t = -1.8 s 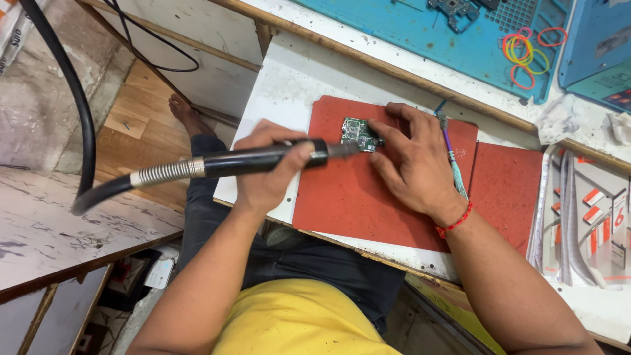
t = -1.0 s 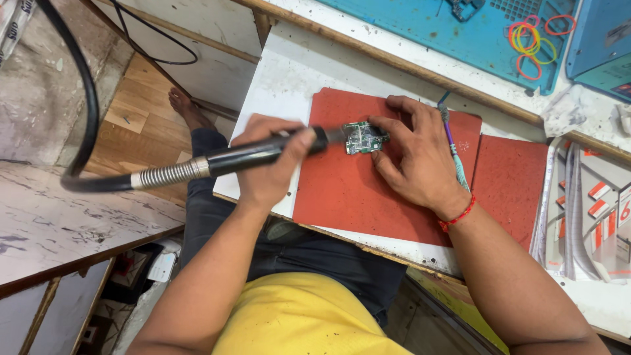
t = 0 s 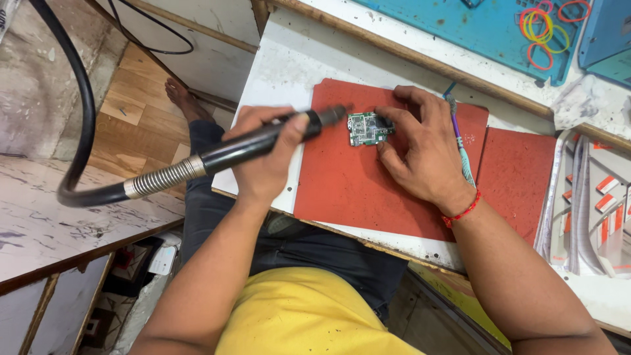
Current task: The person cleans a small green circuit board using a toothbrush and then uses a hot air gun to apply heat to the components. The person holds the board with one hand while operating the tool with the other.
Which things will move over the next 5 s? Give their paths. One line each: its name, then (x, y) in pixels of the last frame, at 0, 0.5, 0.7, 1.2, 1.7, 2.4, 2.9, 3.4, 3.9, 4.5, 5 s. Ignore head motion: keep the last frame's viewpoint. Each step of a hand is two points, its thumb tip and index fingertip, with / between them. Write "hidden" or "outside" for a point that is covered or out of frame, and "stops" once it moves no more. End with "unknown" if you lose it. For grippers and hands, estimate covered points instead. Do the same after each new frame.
black hot air gun: (246, 147) (246, 147) (241, 147) (237, 144) (235, 152) (230, 149) (242, 151) (246, 151) (256, 152) (244, 145) (238, 144)
left hand: (303, 122)/(291, 114) (306, 131)/(297, 122) (298, 125)/(290, 117) (293, 122)/(286, 117) (291, 126)/(286, 120) (287, 126)/(283, 125) (305, 139)/(298, 126) (309, 138)/(300, 127) (323, 143)/(311, 128) (309, 130)/(299, 119) (294, 122)/(290, 114)

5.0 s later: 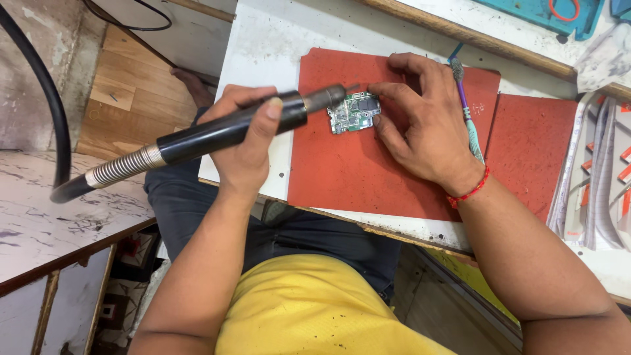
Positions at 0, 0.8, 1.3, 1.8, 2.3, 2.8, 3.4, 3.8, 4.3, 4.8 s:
black hot air gun: (217, 134) (244, 141) (244, 151) (229, 137) (231, 132) (232, 139) (230, 135) (242, 140) (232, 138) (229, 134)
left hand: (275, 105)/(272, 96) (312, 127)/(300, 113) (315, 142)/(305, 118) (297, 109)/(284, 98) (295, 104)/(280, 89) (301, 121)/(293, 108) (300, 115)/(286, 101) (317, 124)/(302, 110) (298, 111)/(289, 98) (294, 109)/(283, 96)

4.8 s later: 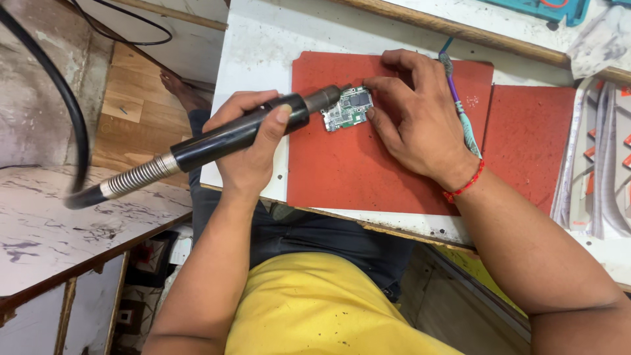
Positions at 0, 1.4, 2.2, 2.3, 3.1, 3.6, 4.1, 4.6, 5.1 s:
black hot air gun: (225, 139) (225, 138) (240, 145) (228, 136) (223, 147) (223, 144) (224, 138) (222, 139) (214, 142)
small green circuit board: (347, 108) (346, 108) (346, 107) (347, 109) (349, 95) (352, 106) stops
left hand: (286, 111)/(275, 100) (287, 111)/(279, 102) (306, 131)/(299, 112) (289, 110)/(280, 98) (289, 122)/(280, 108) (287, 118)/(279, 106) (283, 104)/(270, 94) (280, 106)/(271, 98) (272, 109)/(266, 100)

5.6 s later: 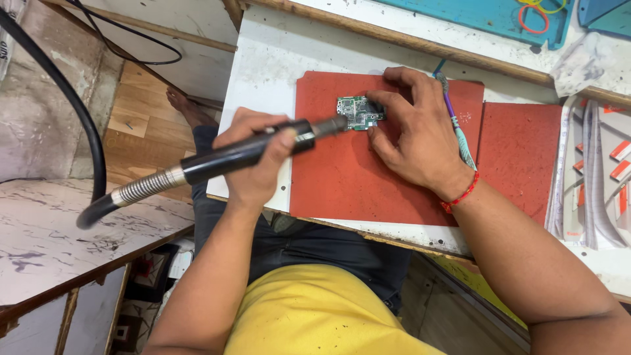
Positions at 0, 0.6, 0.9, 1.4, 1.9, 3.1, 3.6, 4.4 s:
small green circuit board: (360, 112) (358, 115) (357, 116) (355, 118) (352, 118) stops
left hand: (292, 136)/(285, 122) (290, 126)/(280, 117) (276, 117)/(268, 110) (290, 128)/(282, 118) (299, 136)/(290, 121) (307, 146)/(296, 127) (301, 140)/(291, 124) (288, 120)/(277, 109)

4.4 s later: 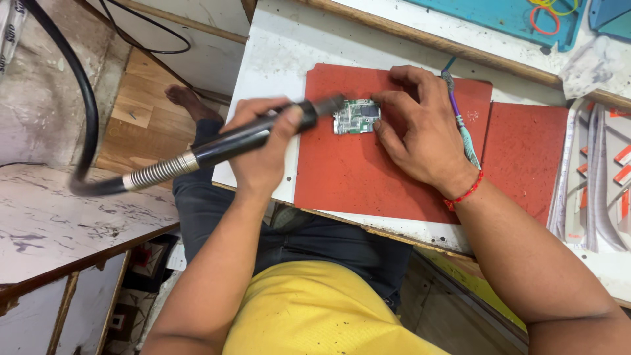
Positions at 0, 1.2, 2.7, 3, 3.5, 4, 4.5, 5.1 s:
black hot air gun: (240, 141) (243, 148) (240, 144) (247, 153) (246, 151) (245, 148) (242, 142) (250, 151)
left hand: (297, 114)/(286, 103) (307, 129)/(294, 116) (303, 125)/(293, 111) (314, 139)/(303, 122) (310, 134)/(301, 121) (308, 127)/(298, 116) (301, 115)/(292, 106) (317, 140)/(308, 124)

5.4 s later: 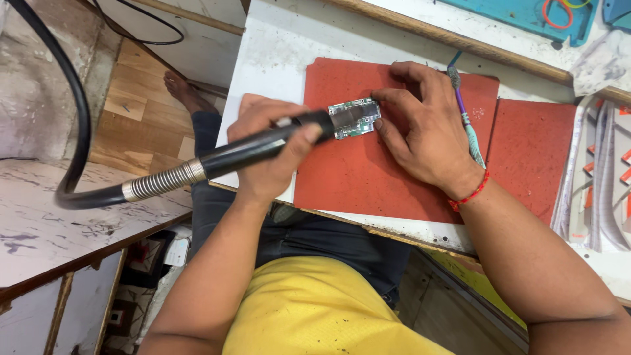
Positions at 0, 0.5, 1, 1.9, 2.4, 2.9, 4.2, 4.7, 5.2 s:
black hot air gun: (250, 150) (239, 143) (233, 139) (235, 144) (230, 141) (239, 143) (242, 148) (234, 143) (230, 147)
small green circuit board: (355, 118) (356, 114) (355, 114) (358, 112) (361, 109) (369, 107) (365, 104) stops
left hand: (318, 132)/(303, 115) (303, 121)/(292, 109) (289, 110)/(280, 101) (300, 116)/(288, 103) (288, 111)/(279, 101) (300, 114)/(290, 106) (310, 132)/(299, 117) (299, 122)/(288, 110) (287, 117)/(279, 110)

